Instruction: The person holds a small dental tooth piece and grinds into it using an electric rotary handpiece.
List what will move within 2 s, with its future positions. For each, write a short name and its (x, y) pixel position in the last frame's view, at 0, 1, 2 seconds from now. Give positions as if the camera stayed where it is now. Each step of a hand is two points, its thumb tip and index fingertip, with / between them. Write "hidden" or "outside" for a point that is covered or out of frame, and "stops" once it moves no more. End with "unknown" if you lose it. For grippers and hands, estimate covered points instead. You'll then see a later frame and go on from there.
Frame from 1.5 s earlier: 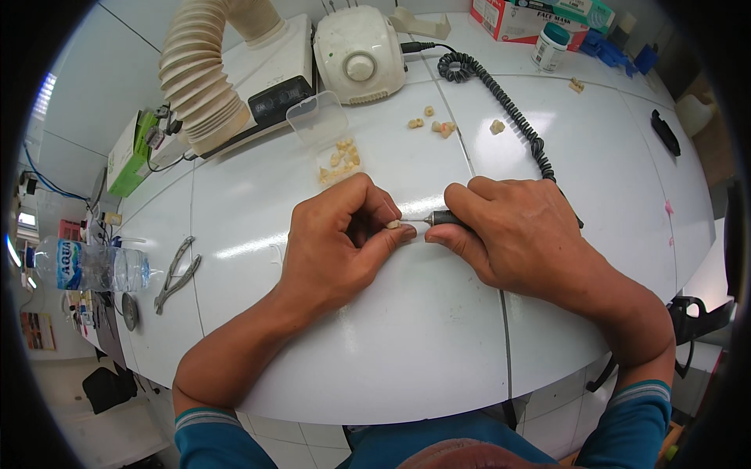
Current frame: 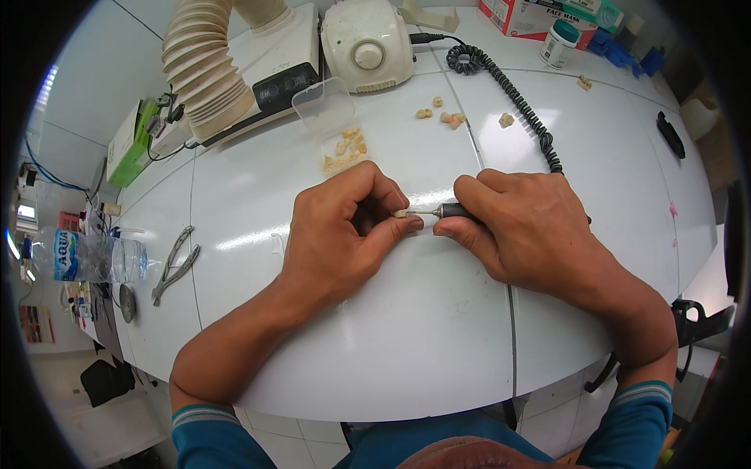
left hand: (410, 224)/(389, 215) (399, 221)/(409, 203) (402, 223)/(410, 205)

